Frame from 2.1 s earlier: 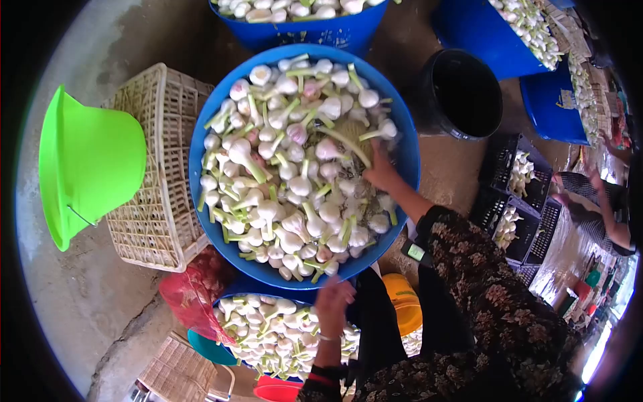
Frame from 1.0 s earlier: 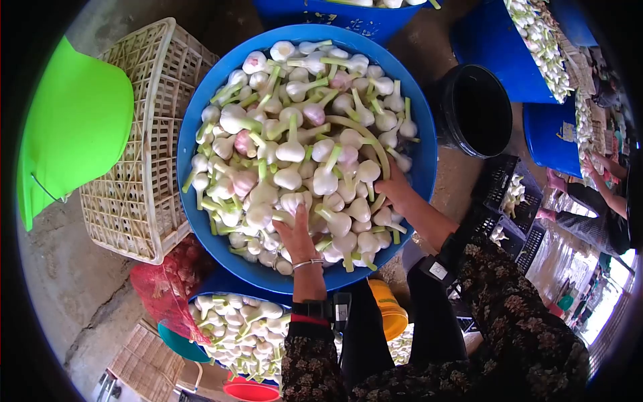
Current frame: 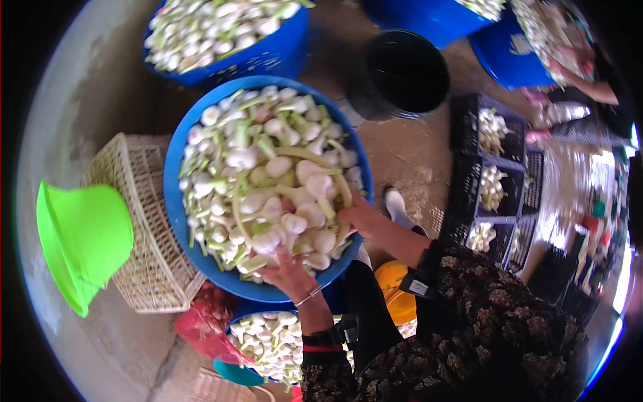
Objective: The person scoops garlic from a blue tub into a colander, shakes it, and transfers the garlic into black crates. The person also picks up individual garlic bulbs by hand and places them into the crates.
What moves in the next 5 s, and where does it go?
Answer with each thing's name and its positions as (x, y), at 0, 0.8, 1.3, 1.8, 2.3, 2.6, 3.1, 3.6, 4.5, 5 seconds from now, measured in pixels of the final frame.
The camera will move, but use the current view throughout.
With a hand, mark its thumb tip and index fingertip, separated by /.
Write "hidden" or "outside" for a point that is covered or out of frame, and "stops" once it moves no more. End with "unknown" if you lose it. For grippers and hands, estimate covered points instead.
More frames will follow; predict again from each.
beige plastic colander: (291, 206) (414, 188) (492, 207) (506, 221) (477, 199) (401, 183) (348, 183) (357, 173) (251, 216) (429, 184)
heap of garlic bulbs: (293, 209) (411, 190) (491, 208) (506, 222) (476, 198) (398, 187) (305, 199) (306, 198) hidden hidden
left hand: (279, 241)/(256, 245) (401, 226)/(350, 223) (496, 221)/(479, 201) (511, 228)/(500, 208) (482, 210)/(453, 194) (384, 221)/(348, 197) (250, 200)/(249, 208) (265, 197)/(241, 215) (193, 255)/(198, 240) (423, 216)/(427, 192)
right hand: (339, 220)/(333, 182) (440, 217)/(436, 178) (486, 242)/(488, 218) (499, 252)/(500, 236) (478, 232)/(477, 205) (421, 219)/(419, 182) (346, 217)/(361, 178) (349, 202)/(367, 169) (302, 292)/(281, 280) (454, 225)/(445, 183)

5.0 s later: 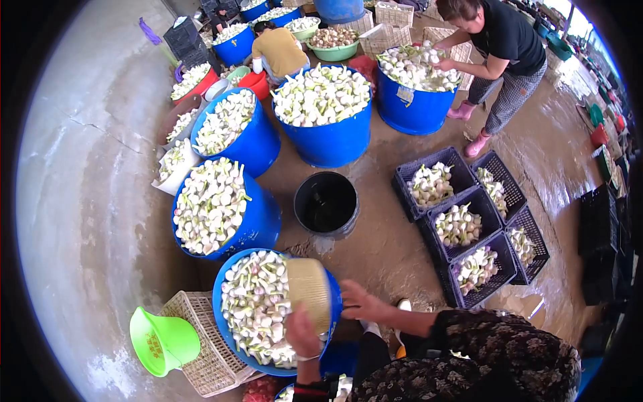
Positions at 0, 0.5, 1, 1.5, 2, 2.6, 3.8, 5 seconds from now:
beige plastic colander: (309, 296) (414, 274) (383, 295) (350, 353) outside outside outside outside
left hand: (305, 316)/(301, 304) (439, 323)/(455, 310) (360, 331)/(347, 309) (362, 378)/(345, 371) outside outside (376, 399)/(377, 396) (358, 401)/(363, 396)
right hand: (343, 313)/(343, 285) (441, 298)/(435, 279) (434, 299)/(426, 282) (384, 312)/(379, 313) (377, 360)/(366, 357) (348, 390)/(335, 387) (337, 387)/(323, 388) (337, 385)/(320, 380)

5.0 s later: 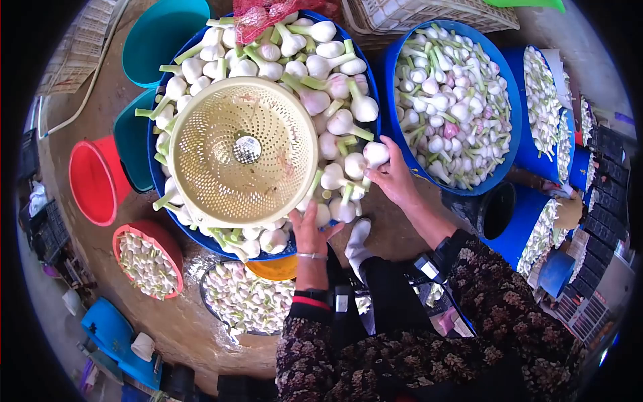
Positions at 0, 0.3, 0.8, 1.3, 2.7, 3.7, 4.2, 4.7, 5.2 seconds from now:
handful of large garlic bulbs: (347, 181) (343, 184) (333, 193) (343, 230) (251, 143) stops
white garlic bulb with green stem: hidden hidden hidden hidden (470, 170) (413, 234) (387, 229) (436, 274) (414, 312)
small garlic bulb with stem: hidden hidden hidden hidden hidden hidden (398, 215) (432, 284) (409, 323)
left hand: (312, 201)/(297, 196) (306, 196)/(297, 191) (308, 193)/(314, 185) (318, 241)/(324, 217) (420, 216)/(414, 199) (416, 231)/(407, 225) (390, 224)/(384, 221) (431, 285)/(445, 264) (444, 302)/(449, 286)
right hand: (365, 171)/(380, 140) (351, 183)/(373, 153) (336, 182)/(336, 157) (356, 249)/(359, 206) (483, 182)/(467, 160) (419, 204)/(426, 193) (398, 211)/(400, 209) (434, 281)/(432, 272) (417, 319)/(413, 316)

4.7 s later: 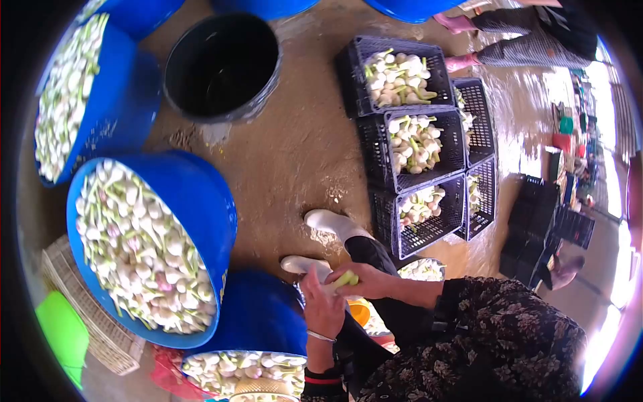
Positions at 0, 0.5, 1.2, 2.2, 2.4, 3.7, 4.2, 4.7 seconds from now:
white garlic bulb with green stem: (327, 288) (419, 209) hidden hidden hidden hidden hidden hidden
small garlic bulb with stem: (347, 279) (436, 220) hidden hidden hidden hidden hidden hidden
handful of garlic bulbs: hidden hidden hidden hidden hidden (253, 359) (247, 377) (316, 381)
left hand: (345, 292)/(312, 267) (374, 284)/(352, 258) (355, 293)/(335, 276) outside/(297, 390) (293, 400)/(292, 387) (257, 367)/(253, 355) (256, 384)/(264, 373) (320, 383)/(331, 367)
right hand: (337, 292)/(328, 277) (435, 202)/(429, 202) (414, 179)/(417, 175) (262, 376)/(249, 373) (239, 383)/(222, 384) (250, 368)/(233, 351) (247, 380)/(239, 373) (313, 388)/(306, 383)

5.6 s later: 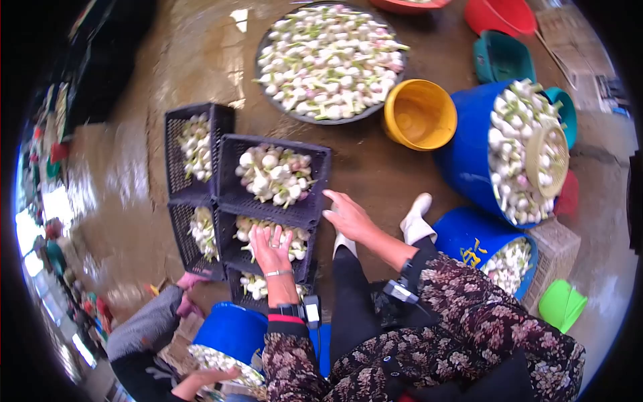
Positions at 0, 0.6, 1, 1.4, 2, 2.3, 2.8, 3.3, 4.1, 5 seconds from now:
beige plastic colander: (548, 161) (548, 161) (548, 161) (548, 161) (548, 161) (548, 161) (548, 161) (548, 161) hidden (531, 160)
handful of large garlic bulbs: (546, 159) (546, 159) (546, 159) (546, 159) (546, 159) (546, 159) (546, 159) hidden hidden (527, 165)
handful of garlic bulbs: hidden (523, 194) (515, 195) (508, 199) (521, 203) (525, 193) (527, 188) (484, 171) hidden hidden
left hand: (257, 229)/(256, 225) (524, 195)/(507, 170) (502, 166)/(490, 163) (498, 170)/(493, 174) (517, 183)/(510, 181) (521, 179)/(512, 173) (532, 191)/(523, 179) (489, 181)/(477, 161) (308, 220)/(309, 216) (537, 212)/(545, 199)
right hand: (326, 215)/(329, 191) (526, 207)/(528, 205) (525, 202)/(525, 197) (517, 194)/(511, 196) (524, 197)/(512, 194) (528, 191)/(518, 186) (523, 203)/(515, 193) (500, 178)/(481, 161) (445, 186)/(440, 181) (535, 202)/(527, 191)

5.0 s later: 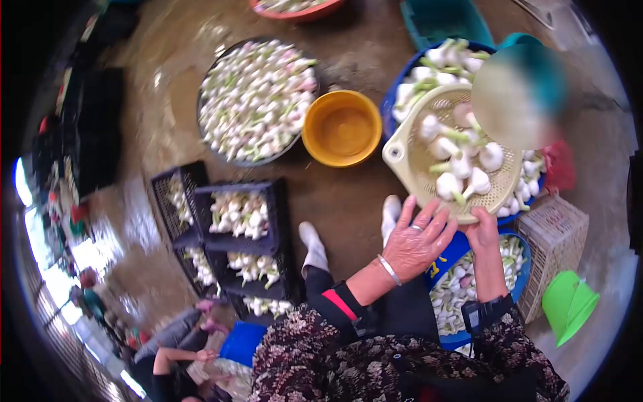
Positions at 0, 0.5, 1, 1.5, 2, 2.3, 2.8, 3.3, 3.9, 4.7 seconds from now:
beige plastic colander: (460, 153) (231, 260) (219, 273) (257, 224) (415, 229) (466, 196) (494, 189) (466, 175) (466, 174) (465, 181)
handful of large garlic bulbs: (459, 159) (238, 261) hidden hidden hidden hidden hidden hidden hidden hidden
left hand: (439, 240)/(453, 221) (256, 281)/(248, 281) (237, 277)/(230, 277) (278, 283)/(273, 269) (335, 244)/(338, 211) (427, 221)/(393, 168) (486, 188)/(454, 150) (450, 191)/(421, 160) (456, 181)/(417, 155) (436, 206)/(417, 176)
right hand: (472, 210)/(466, 193) (268, 258)/(274, 260) (249, 263)/(251, 276) (306, 241)/(312, 206) (447, 240)/(435, 202) (492, 202)/(497, 188) (509, 181)/(518, 181) (477, 167)/(486, 155) (478, 139)/(487, 122) (483, 166)/(491, 149)

